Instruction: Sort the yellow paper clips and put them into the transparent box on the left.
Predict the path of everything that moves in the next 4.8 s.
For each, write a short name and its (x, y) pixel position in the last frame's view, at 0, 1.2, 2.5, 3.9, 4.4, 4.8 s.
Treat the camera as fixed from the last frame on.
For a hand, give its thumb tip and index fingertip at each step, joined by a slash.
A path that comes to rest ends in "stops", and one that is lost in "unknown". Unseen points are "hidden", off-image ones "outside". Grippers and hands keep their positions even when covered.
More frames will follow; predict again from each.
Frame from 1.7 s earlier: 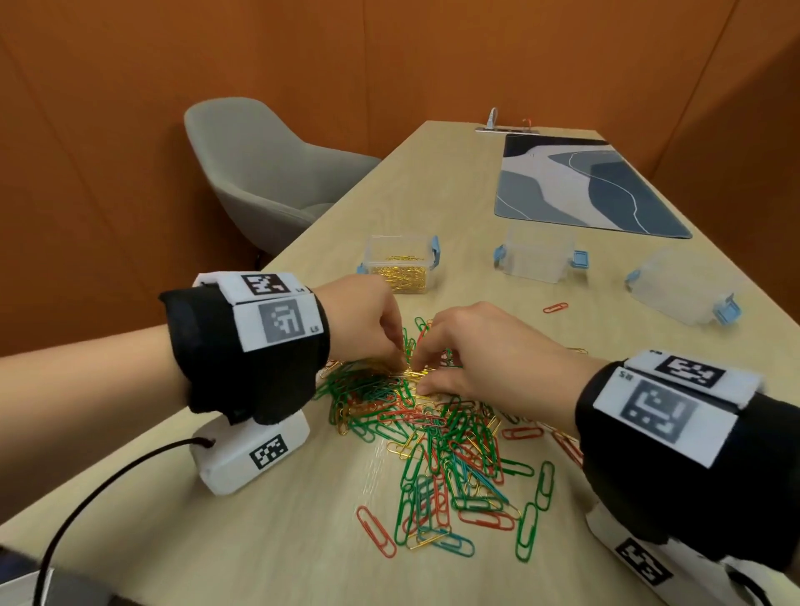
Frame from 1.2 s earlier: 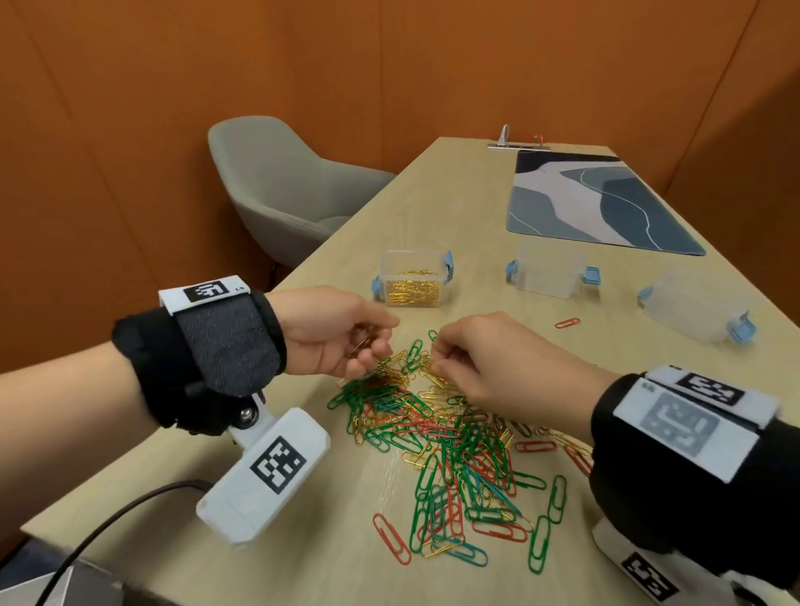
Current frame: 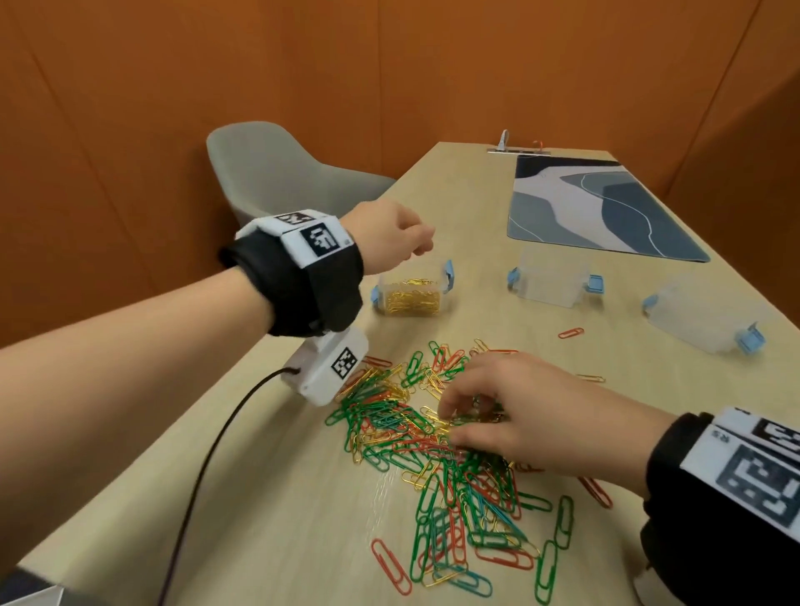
bunch of yellow paper clips: hidden hidden (375, 396) (373, 371) (320, 369) (327, 371)
left hand: (436, 221)/(435, 249) (392, 395)/(391, 372) (377, 404)/(368, 395) (359, 375)/(382, 364) (376, 337)/(344, 357) (391, 431)/(391, 411)
right hand: (437, 430)/(431, 419) (428, 412)/(421, 400) (452, 396)/(458, 410) (433, 403)/(401, 399) (421, 424)/(419, 420) (428, 420)/(437, 429)

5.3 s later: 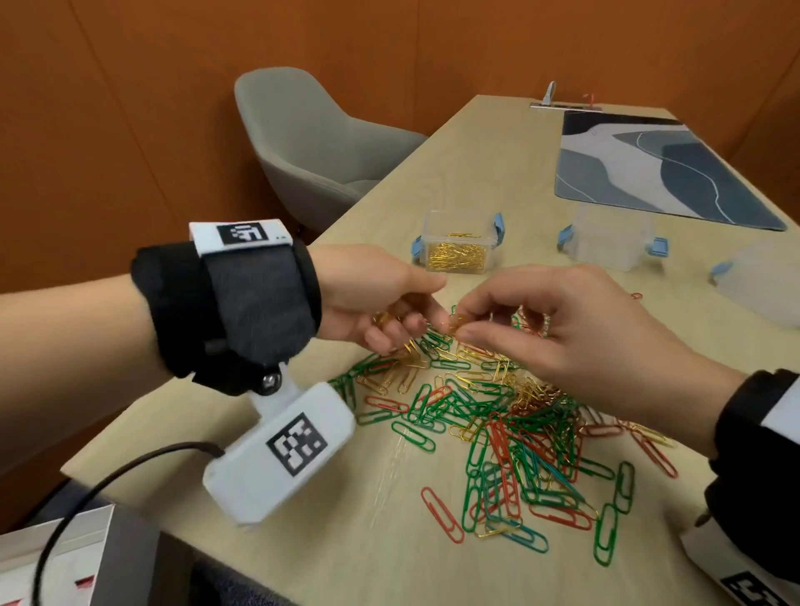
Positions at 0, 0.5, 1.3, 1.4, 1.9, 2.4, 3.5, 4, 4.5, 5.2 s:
bunch of yellow paper clips: (385, 320) hidden hidden hidden hidden (384, 308) hidden hidden (392, 305) (375, 333)
left hand: (457, 290)/(450, 335) (429, 370)/(394, 365) (420, 332)/(416, 333) (409, 312)/(408, 317) (427, 366)/(417, 356) (405, 288)/(402, 302) (442, 369)/(442, 352) (446, 378)/(442, 363) (410, 307)/(389, 309) (414, 293)/(425, 326)
right hand: (451, 332)/(457, 338) (469, 375)/(463, 379) (467, 373)/(467, 384) (474, 365)/(473, 384) (459, 385)/(453, 371) (448, 382)/(443, 380) (437, 379)/(428, 354) (449, 374)/(445, 369) (432, 381)/(421, 346) (447, 346)/(453, 361)

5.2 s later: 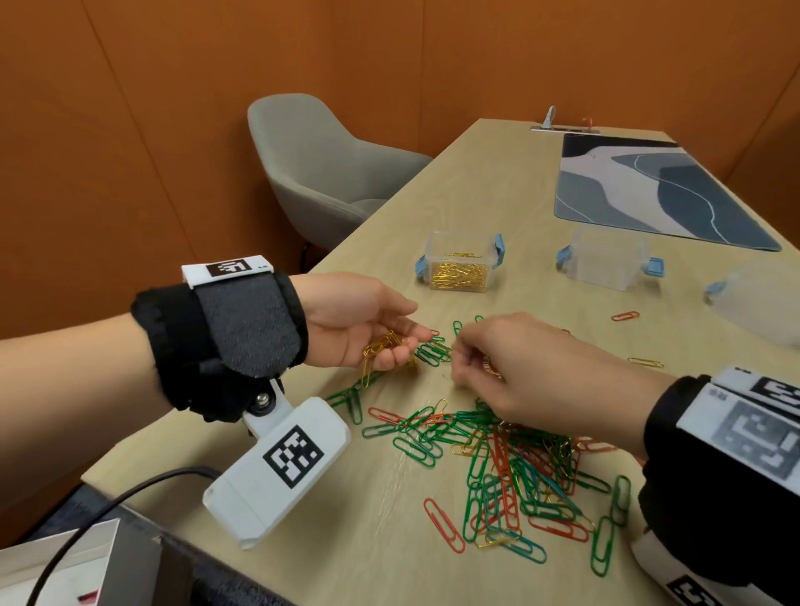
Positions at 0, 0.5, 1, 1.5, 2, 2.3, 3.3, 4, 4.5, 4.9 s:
bunch of yellow paper clips: (380, 349) (427, 349) (401, 239) hidden hidden hidden hidden hidden hidden hidden
bunch of yellow paper clips: hidden hidden hidden hidden (413, 371) (412, 363) (392, 337) hidden hidden hidden
pile of mixed colored paper clips: (494, 437) (494, 437) (494, 437) (494, 437) (494, 437) (494, 437) (494, 437) (494, 437) (494, 457) (499, 447)
left hand: (417, 310)/(428, 341) (451, 295)/(474, 357) (471, 180)/(458, 205) (474, 199)/(469, 226) (420, 371)/(422, 355) (416, 345)/(423, 343) (401, 325)/(413, 342) (457, 357)/(439, 369) (462, 374)/(436, 389) (449, 388)/(441, 381)
right hand: (449, 361)/(454, 376) (466, 294)/(442, 300) (494, 373)/(490, 377) (504, 371)/(496, 373) (484, 372)/(468, 371) (487, 368)/(474, 376) (472, 401)/(479, 406) (472, 358)/(472, 373) (446, 440)/(450, 429) (484, 396)/(465, 400)

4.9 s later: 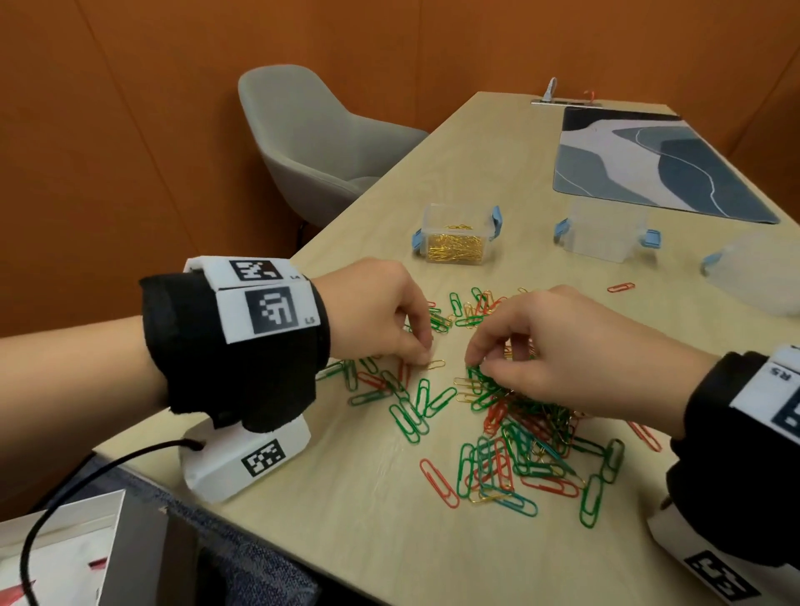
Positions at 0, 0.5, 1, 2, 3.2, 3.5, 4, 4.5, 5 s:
bunch of yellow paper clips: hidden hidden hidden hidden hidden (529, 389) (542, 394) (510, 310) (482, 339)
pile of mixed colored paper clips: (494, 412) (497, 413) (497, 413) (509, 389) (530, 404) (543, 409) (542, 417) (528, 405) (542, 413)
left hand: (444, 357)/(437, 350) (456, 360)/(444, 360) (429, 314)/(419, 331) (477, 175)/(484, 202) (486, 356)/(491, 348) (536, 396)/(535, 375) (548, 401)/(541, 384) (514, 318)/(508, 320) (519, 308)/(526, 336)
right hand: (480, 364)/(461, 368) (458, 386)/(457, 388) (460, 341)/(471, 358) (533, 345)/(526, 341) (552, 381)/(537, 373) (567, 343)/(550, 345) (577, 400)/(563, 384) (544, 396)/(533, 382) (581, 337)/(575, 336)

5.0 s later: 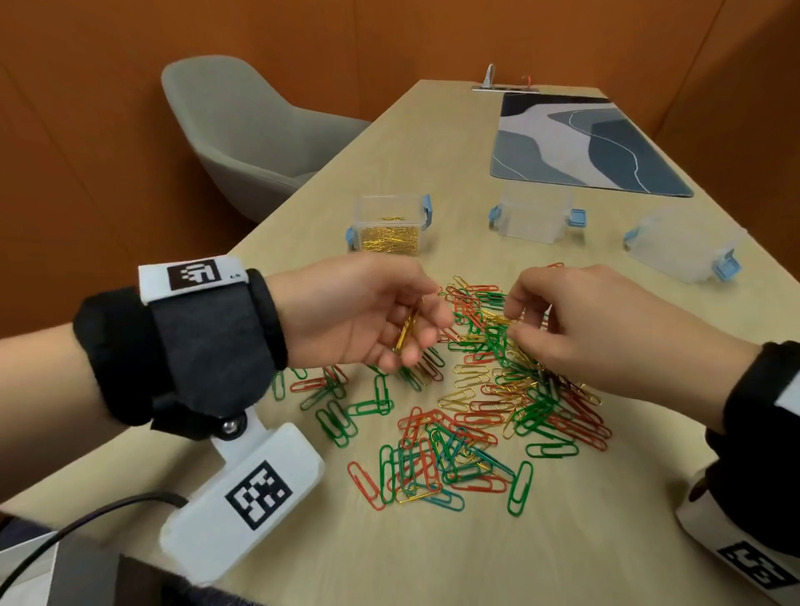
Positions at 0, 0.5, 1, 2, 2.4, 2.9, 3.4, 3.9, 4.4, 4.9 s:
bunch of yellow paper clips: (405, 332) hidden hidden (408, 355) (408, 357) hidden hidden hidden (405, 302) hidden
left hand: (439, 298)/(446, 326) (474, 386)/(485, 355) (478, 392)/(485, 354) (425, 321)/(450, 361) (462, 303)/(467, 363) (461, 383)/(456, 367) (465, 369)/(464, 362) (468, 366)/(459, 362) (444, 292)/(435, 303) (438, 337)/(439, 349)
right hand: (505, 321)/(501, 320) (498, 381)/(492, 356) (489, 376)/(487, 366) (469, 334)/(463, 336) (476, 327)/(461, 333) (504, 383)/(495, 376) (500, 378)/(488, 371) (487, 375)/(480, 369) (486, 384)/(480, 381) (496, 369)/(478, 378)

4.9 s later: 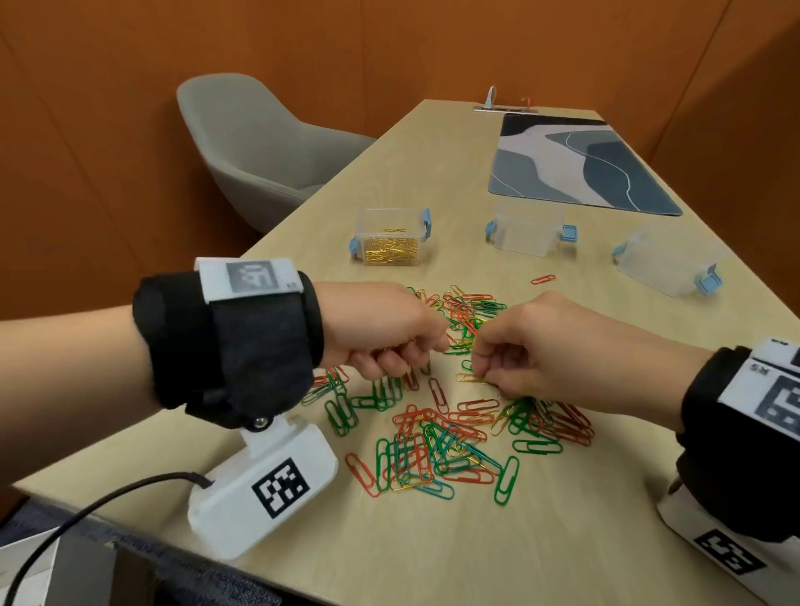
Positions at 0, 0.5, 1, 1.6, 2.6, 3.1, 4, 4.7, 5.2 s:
pile of mixed colored paper clips: (462, 402) (462, 402) (462, 402) (462, 402) (431, 382) (455, 383) (447, 378) stops
left hand: (433, 340)/(434, 351) (483, 369)/(473, 359) (482, 382)/(467, 375) (446, 320)/(426, 320) (426, 171)/(410, 206) (427, 419)/(434, 391) (416, 467)/(409, 452) (404, 441)/(406, 442) (406, 340)/(399, 358)
right hand: (488, 371)/(471, 379) (496, 384)/(491, 379) (488, 387)/(499, 392) (496, 371)/(497, 376) (479, 460)/(489, 401) (478, 382)/(491, 384) (457, 405)/(452, 395) (472, 386)/(466, 390) (462, 370)/(455, 373)

